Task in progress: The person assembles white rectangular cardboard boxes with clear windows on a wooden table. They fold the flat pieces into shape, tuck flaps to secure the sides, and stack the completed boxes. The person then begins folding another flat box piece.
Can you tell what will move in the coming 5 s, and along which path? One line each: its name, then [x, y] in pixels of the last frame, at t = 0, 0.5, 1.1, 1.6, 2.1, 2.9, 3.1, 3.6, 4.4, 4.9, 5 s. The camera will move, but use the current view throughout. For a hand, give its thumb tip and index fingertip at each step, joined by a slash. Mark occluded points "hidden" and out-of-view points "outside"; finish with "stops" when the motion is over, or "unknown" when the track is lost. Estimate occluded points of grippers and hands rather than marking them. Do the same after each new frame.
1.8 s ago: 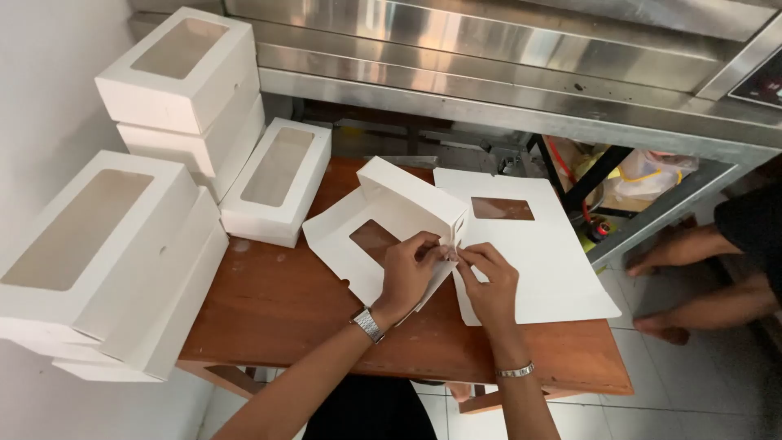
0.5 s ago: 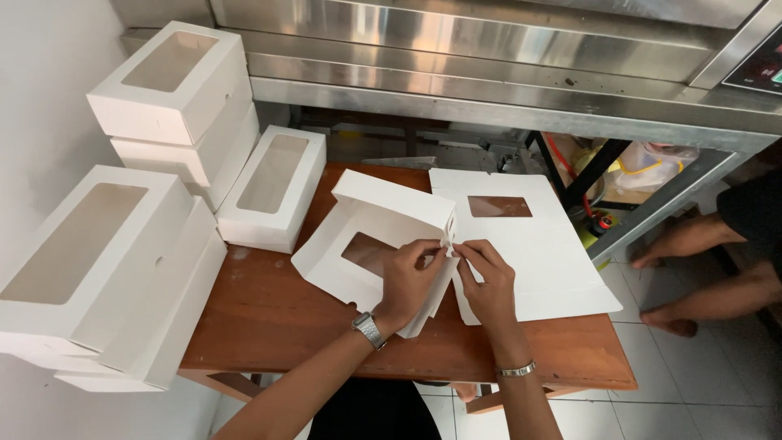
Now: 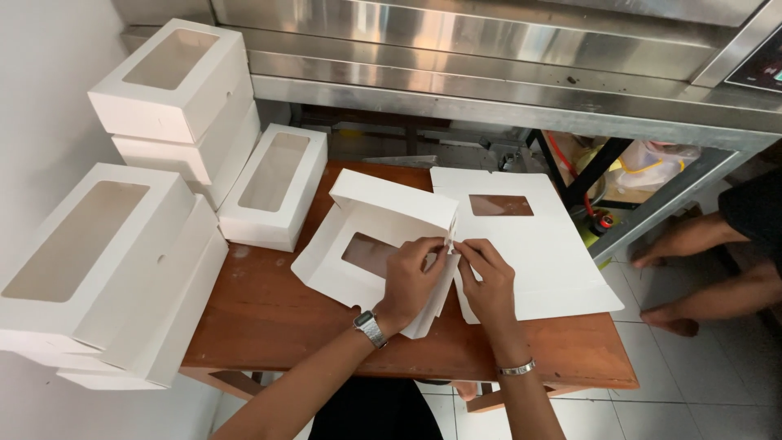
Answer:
white cardboard window box with open lid: [380, 238] [386, 238] [379, 240] [379, 238] [383, 222] [386, 217] [387, 220] [425, 243] [509, 275] [484, 247] [481, 231]
left hand: [446, 250]/[448, 244] [454, 249]/[448, 241] [447, 248]/[443, 245] [440, 238]/[437, 228] [443, 247]/[450, 245] [450, 234]/[435, 235] [444, 236]/[436, 239] [458, 305]/[464, 305] [435, 282]/[416, 270] [418, 222]/[417, 220] [414, 223]/[413, 217]
right hand: [462, 252]/[455, 244] [465, 249]/[458, 242] [455, 251]/[448, 244] [452, 254]/[445, 237] [455, 261]/[443, 242] [456, 256]/[446, 231] [452, 264]/[442, 236] [532, 281]/[546, 250] [428, 299]/[425, 301] [410, 218]/[412, 218] [407, 214]/[407, 219]

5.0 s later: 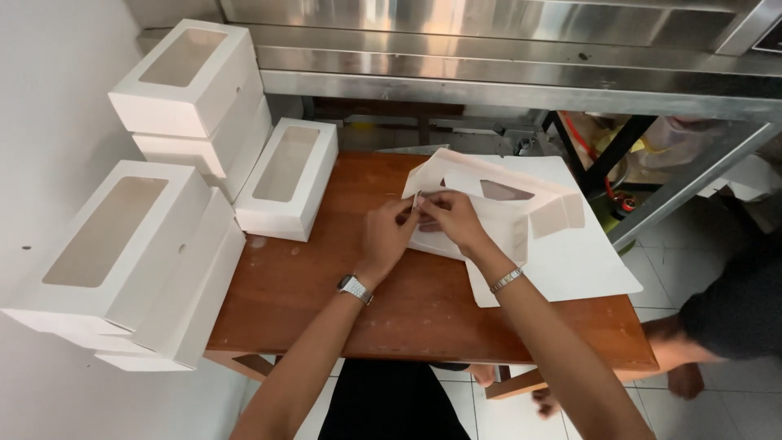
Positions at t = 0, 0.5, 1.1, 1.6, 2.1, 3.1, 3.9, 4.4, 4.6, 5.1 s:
white cardboard window box with open lid: [489, 214] [482, 221] [477, 218] [457, 219] [447, 221] [438, 176] [446, 171] [436, 167] [430, 170] [433, 177]
left hand: [421, 208]/[420, 202] [414, 205]/[413, 205] [408, 206]/[403, 208] [397, 208]/[396, 207] [400, 207]/[392, 210] [370, 206]/[341, 151] [386, 187]/[383, 199] [426, 230]/[430, 224] [430, 233]/[433, 230] [441, 230]/[442, 231]
right hand: [414, 199]/[416, 205] [409, 208]/[409, 210] [408, 211]/[405, 209] [399, 235]/[405, 222] [471, 259]/[475, 255] [424, 218]/[469, 156] [455, 210]/[445, 205] [431, 226]/[435, 215] [443, 224]/[454, 213] [463, 232]/[465, 230]

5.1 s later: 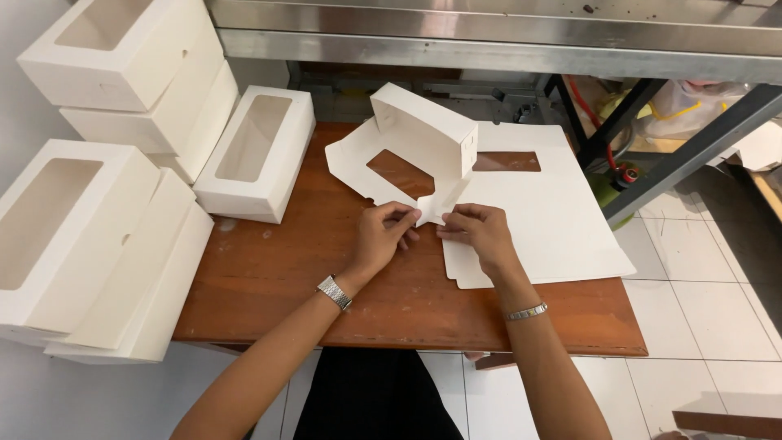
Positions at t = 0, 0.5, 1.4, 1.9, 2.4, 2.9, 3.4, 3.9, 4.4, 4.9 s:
white cardboard window box with open lid: [409, 155] [402, 137] [359, 143] [363, 155] [360, 156] [351, 160] [359, 164] [367, 164] [396, 175] [409, 173]
left hand: [418, 214]/[419, 215] [414, 204]/[416, 203] [407, 206]/[409, 209] [409, 208]/[409, 206] [409, 211]/[412, 208] [410, 212]/[410, 201] [408, 224]/[419, 206] [409, 232]/[414, 219] [375, 194]/[372, 189] [298, 183]/[308, 172]
right hand: [442, 217]/[446, 213] [442, 204]/[434, 205] [422, 212]/[420, 211] [424, 213]/[422, 208] [413, 218]/[411, 220] [417, 218]/[410, 209] [413, 213]/[411, 209] [425, 224]/[415, 208] [424, 238]/[418, 235] [434, 223]/[436, 222]

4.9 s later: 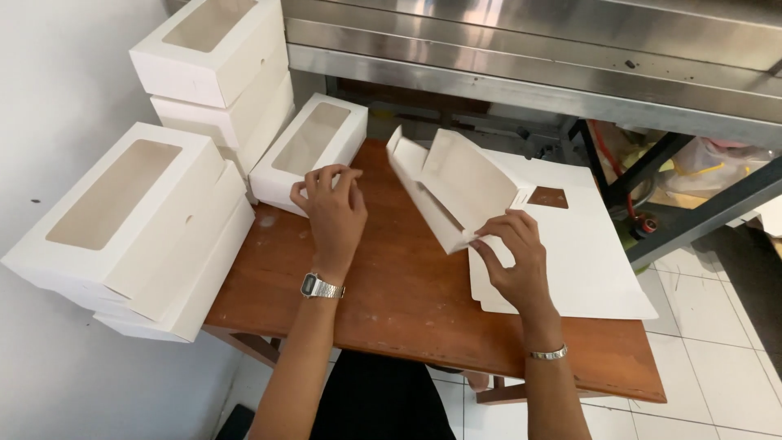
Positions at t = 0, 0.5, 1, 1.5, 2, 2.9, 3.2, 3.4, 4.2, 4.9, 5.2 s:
white cardboard window box with open lid: [456, 189] [513, 250] [512, 237] [512, 235] [514, 232] [505, 230] [503, 232] [502, 232] [512, 235] [446, 205] [442, 203]
left hand: [349, 188]/[361, 178] [472, 188]/[477, 172] [448, 188]/[457, 178] [445, 189]/[446, 181] [449, 192]/[450, 184] [437, 183]/[439, 180] [438, 187]/[434, 190] [444, 183]/[439, 184] [446, 192]/[448, 187] [390, 159]/[391, 161] [382, 159]/[381, 167]
right hand: [473, 239]/[477, 238] [464, 201]/[465, 187] [454, 184]/[451, 179] [450, 185]/[447, 177] [451, 193]/[450, 179] [446, 196]/[442, 177] [442, 198]/[438, 179] [445, 195]/[441, 178] [454, 183]/[451, 181] [523, 196]/[513, 194] [535, 196]/[531, 173]

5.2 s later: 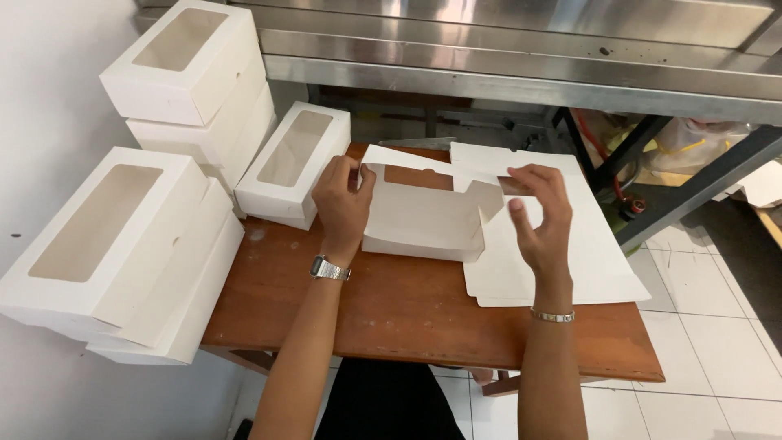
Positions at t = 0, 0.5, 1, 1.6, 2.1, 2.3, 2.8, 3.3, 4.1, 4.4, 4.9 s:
white cardboard window box with open lid: [426, 205] [433, 202] [404, 201] [416, 177] [417, 173] [411, 169] [414, 175] [410, 176] [403, 179] [399, 185] [401, 187]
left hand: [363, 166]/[362, 174] [443, 196]/[436, 197] [469, 210]/[454, 182] [448, 183]/[446, 182] [440, 193]/[440, 178] [443, 192]/[436, 178] [447, 184]/[439, 181] [446, 195]/[441, 193] [447, 197]/[442, 198] [442, 196]/[440, 199] [460, 200]/[453, 197]
right hand: [515, 194]/[510, 170] [492, 188]/[503, 174] [461, 205]/[465, 181] [472, 197]/[471, 187] [466, 199]/[460, 187] [459, 202]/[452, 195] [474, 193]/[471, 188] [465, 198]/[464, 191] [461, 196]/[459, 194] [459, 197]/[458, 195] [467, 193]/[465, 189]

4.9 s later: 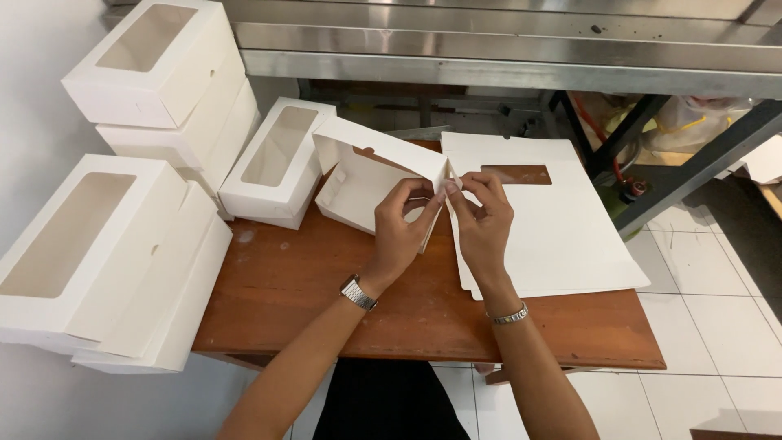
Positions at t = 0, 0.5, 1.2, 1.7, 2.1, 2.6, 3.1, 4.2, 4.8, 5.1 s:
white cardboard window box with open lid: [381, 182] [380, 188] [380, 186] [371, 188] [364, 195] [362, 195] [371, 194] [375, 191] [374, 198] [379, 199]
left hand: [442, 194]/[435, 191] [432, 194]/[430, 191] [433, 197]/[430, 196] [425, 202]/[424, 201] [427, 201]/[424, 198] [422, 199]/[419, 193] [427, 195]/[427, 191] [433, 200]/[433, 193] [433, 197]/[434, 189] [444, 207]/[443, 190]
right hand: [450, 186]/[448, 182] [447, 187]/[443, 186] [443, 192]/[438, 189] [437, 198]/[431, 196] [436, 198]/[430, 194] [431, 195]/[429, 183] [443, 188]/[440, 186] [447, 187]/[442, 189] [444, 183]/[446, 182] [449, 187]/[453, 190]

